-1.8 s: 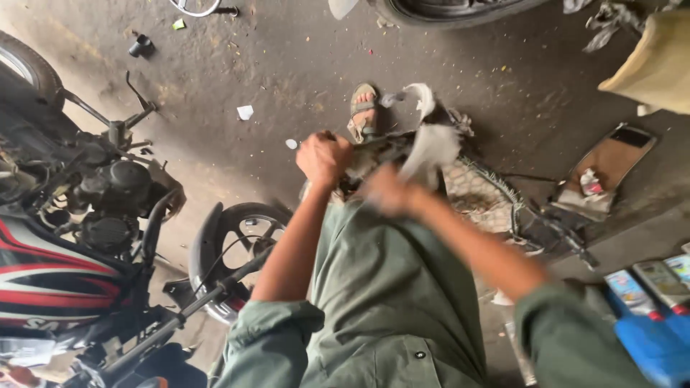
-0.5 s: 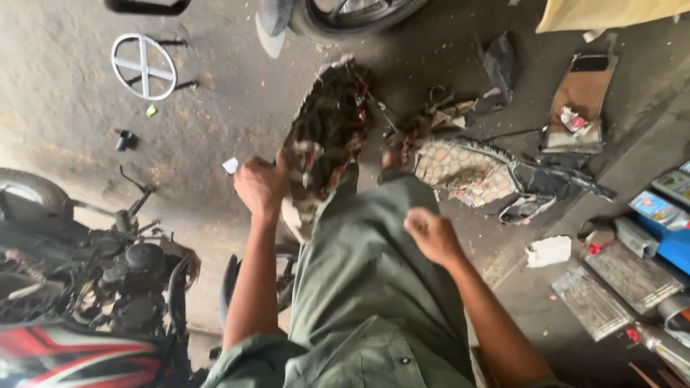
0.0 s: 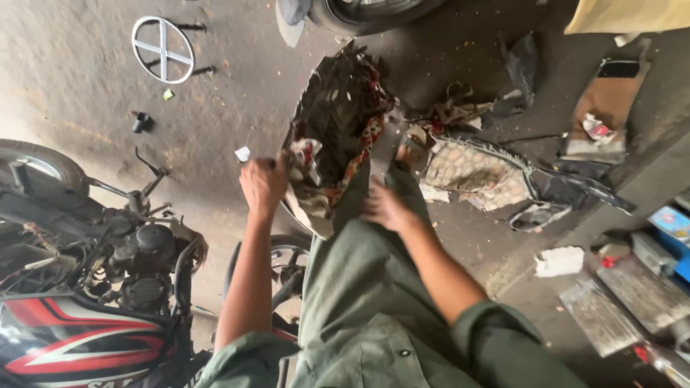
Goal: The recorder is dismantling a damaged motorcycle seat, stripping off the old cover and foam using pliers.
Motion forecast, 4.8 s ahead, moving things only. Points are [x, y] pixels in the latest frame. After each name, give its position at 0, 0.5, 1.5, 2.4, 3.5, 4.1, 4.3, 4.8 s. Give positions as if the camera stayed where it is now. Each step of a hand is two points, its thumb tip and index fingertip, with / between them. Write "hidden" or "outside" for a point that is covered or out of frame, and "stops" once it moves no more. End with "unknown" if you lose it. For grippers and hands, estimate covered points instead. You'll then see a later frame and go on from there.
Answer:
black motorcycle seat base with tattered fabric: [332, 135] [313, 194] [427, 245] [449, 250] [444, 247] [442, 237] [392, 247] [426, 251]
left hand: [286, 152]/[276, 165] [285, 266]/[285, 272] [393, 283]/[373, 268] [445, 273]/[437, 268] [395, 246]/[385, 252] [368, 234]/[364, 236] [334, 243]/[329, 246] [369, 249]/[362, 253]
right hand: [374, 179]/[369, 190] [354, 220]/[346, 232] [450, 259]/[451, 270] [469, 269]/[470, 272] [409, 279]/[413, 279] [420, 274]/[418, 279] [483, 295]/[481, 289] [412, 301]/[409, 275]

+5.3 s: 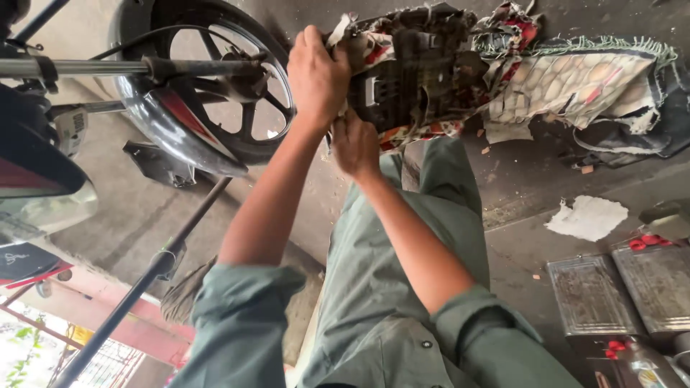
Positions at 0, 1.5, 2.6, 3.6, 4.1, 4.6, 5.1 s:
black motorcycle seat base with tattered fabric: [410, 75] [410, 102] [410, 104] [392, 83] [391, 79] [399, 83] [387, 97]
left hand: [337, 36]/[316, 41] [329, 54]/[307, 61] [286, 47]/[295, 76] [289, 5]/[299, 37] [292, 52]/[317, 76] [320, 55]/[306, 83] [364, 111]/[359, 66]
right hand: [339, 110]/[337, 119] [311, 139]/[322, 146] [318, 91]/[310, 101] [451, 183]/[476, 160] [321, 102]/[331, 77] [323, 104]/[329, 103] [358, 146]/[365, 142]

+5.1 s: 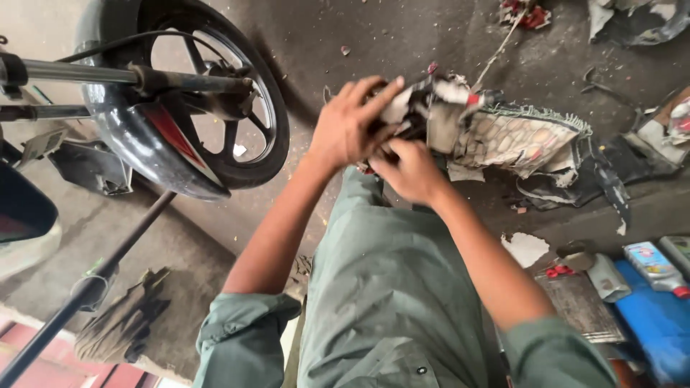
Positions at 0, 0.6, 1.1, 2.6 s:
black motorcycle seat base with tattered fabric: [415, 113] [388, 130] [436, 157] [643, 298]
left hand: [392, 124]/[397, 79] [365, 172]/[379, 152] [379, 178]/[373, 149] outside
right hand: [376, 159]/[381, 155] [403, 143]/[400, 138] [458, 174]/[457, 176] [429, 323]/[427, 316]

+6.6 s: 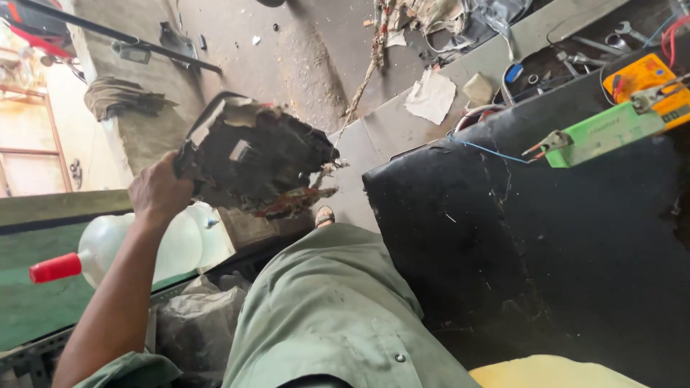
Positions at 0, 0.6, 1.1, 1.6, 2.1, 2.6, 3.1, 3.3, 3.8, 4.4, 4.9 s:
black motorcycle seat base with tattered fabric: [257, 156] [259, 195] [227, 208] [198, 183] [178, 117] [240, 66] [257, 2] outside outside outside outside
long metal pliers: hidden hidden [282, 273] [256, 193] [207, 127] [244, 87] [266, 33] [265, 13] outside [247, 37] outside
left hand: [193, 168]/[179, 153] [205, 205]/[201, 194] [208, 211]/[208, 202] [186, 188]/[177, 175] [168, 122]/[171, 115] [223, 88]/[221, 77] outside outside outside outside outside

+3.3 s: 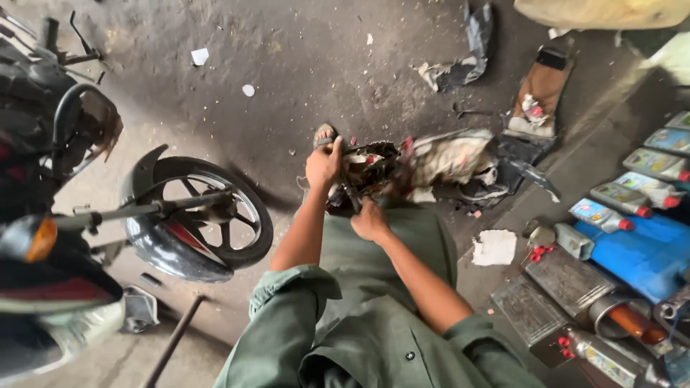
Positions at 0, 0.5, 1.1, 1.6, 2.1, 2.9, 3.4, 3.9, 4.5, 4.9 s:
black motorcycle seat base with tattered fabric: [367, 172] [348, 132] [290, 116] [329, 142] [312, 157] [324, 160] [336, 164] [317, 161] [319, 156] [315, 149]
long metal pliers: [353, 197] [313, 156] [357, 240] [356, 180] [326, 171] [317, 190] [353, 209] [363, 199] [377, 186] [305, 163]
left hand: [340, 139]/[330, 151] [302, 75]/[293, 101] [214, 68]/[218, 89] [269, 101]/[274, 111] [267, 136]/[271, 146] [278, 135]/[279, 153] [269, 127]/[261, 131] [245, 121]/[241, 141] [252, 120]/[262, 133] [255, 122]/[267, 134]
right hand: [359, 215]/[362, 206] [310, 173]/[313, 168] [361, 251]/[363, 245] [363, 200]/[354, 184] [335, 178]/[324, 177] [311, 198]/[312, 197] [349, 225]/[352, 220] [480, 265]/[482, 250] [384, 207]/[363, 186] [312, 178]/[310, 179]

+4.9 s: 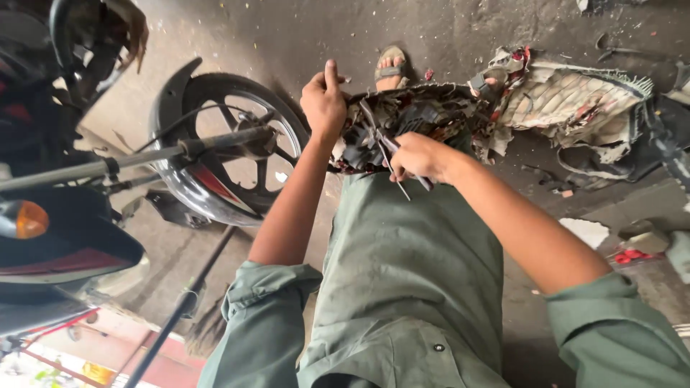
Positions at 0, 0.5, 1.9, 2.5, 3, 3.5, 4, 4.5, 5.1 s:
black motorcycle seat base with tattered fabric: [404, 124] [413, 125] [398, 126] [395, 113] [405, 124] [401, 122] [386, 117] [415, 129] [423, 130]
long metal pliers: [388, 145] [392, 158] [409, 165] [389, 150] [360, 158] [356, 161] [415, 174] [394, 172] [378, 169]
left hand: [331, 63]/[342, 81] [344, 60]/[352, 79] [319, 51]/[332, 82] [319, 52]/[336, 81] [341, 44]/[339, 73] [334, 44]/[329, 73] [314, 37]/[320, 74] [345, 72]/[353, 108] [379, 66]/[361, 95]
right hand: [393, 171]/[388, 169] [389, 169]/[384, 163] [410, 191]/[400, 178] [376, 151]/[373, 152] [353, 168]/[357, 164] [350, 173]/[349, 177] [420, 209]/[422, 188] [399, 185]/[398, 184] [372, 187]/[375, 181]

